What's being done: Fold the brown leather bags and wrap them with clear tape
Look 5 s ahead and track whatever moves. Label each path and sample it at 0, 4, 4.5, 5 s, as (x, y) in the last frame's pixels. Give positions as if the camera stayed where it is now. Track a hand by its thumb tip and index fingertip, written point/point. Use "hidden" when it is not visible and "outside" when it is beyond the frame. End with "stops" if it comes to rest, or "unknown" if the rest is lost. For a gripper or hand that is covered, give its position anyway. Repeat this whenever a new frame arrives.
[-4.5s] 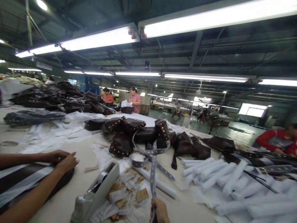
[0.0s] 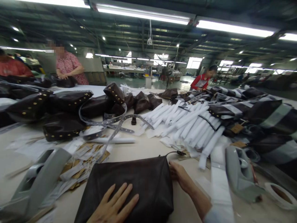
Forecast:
brown leather bag with studded strap: (131, 191) (129, 178) stops
brown cardboard hang tag: hidden hidden (79, 142) (109, 150)
left hand: (118, 216)/(136, 199) (101, 135)/(101, 136) (77, 120)/(79, 123) (116, 128)/(115, 129)

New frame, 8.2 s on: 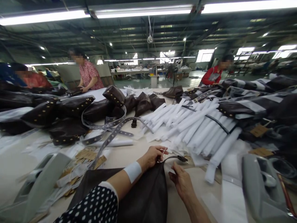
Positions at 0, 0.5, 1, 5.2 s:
brown cardboard hang tag: (163, 157) (169, 162) (172, 157) (168, 176)
left hand: (164, 156)/(167, 150) (166, 159)/(169, 153) (172, 162)/(172, 158) outside/(98, 204)
right hand: (172, 162)/(173, 166) (173, 161)/(172, 163) (169, 155)/(169, 160) (191, 157)/(192, 156)

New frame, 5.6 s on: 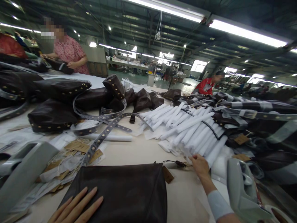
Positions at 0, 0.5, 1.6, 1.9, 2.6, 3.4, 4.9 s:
brown leather bag with studded strap: (121, 193) (121, 193) (121, 193) (114, 185) (130, 181) (129, 182) (124, 185)
translucent plastic sleeve: (189, 156) (196, 177) (198, 201) (215, 204) (236, 194) (230, 186) (221, 170)
right hand: (190, 156)/(191, 159) (196, 167)/(196, 172) (209, 199)/(196, 190) (215, 202)/(209, 199) (240, 190)/(234, 184) (239, 176)/(234, 171) (223, 172)/(226, 165)

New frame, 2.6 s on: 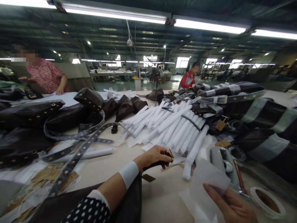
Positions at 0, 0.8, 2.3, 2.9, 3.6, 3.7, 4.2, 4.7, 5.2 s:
brown leather bag with studded strap: (100, 201) (87, 206) (84, 211) (97, 196) (93, 197) (91, 200) (102, 205) (106, 204) (107, 203)
translucent plastic sleeve: (204, 189) (198, 181) (189, 166) (174, 151) (173, 150) (171, 151) (170, 152) (169, 151) (165, 151)
left hand: (172, 160)/(172, 160) (176, 164)/(176, 163) (174, 162)/(174, 162) (170, 153)/(165, 157) (163, 153)/(162, 158) (162, 153)/(162, 158) (156, 158)/(156, 161) (156, 155)/(158, 159) (153, 159)/(154, 162)
right hand: (205, 183)/(204, 178) (205, 168)/(200, 164) (191, 168)/(193, 160) (166, 161)/(167, 166) (167, 161)/(165, 165) (166, 161)/(164, 165) (161, 161)/(160, 164) (160, 162)/(159, 166) (158, 161)/(157, 165)

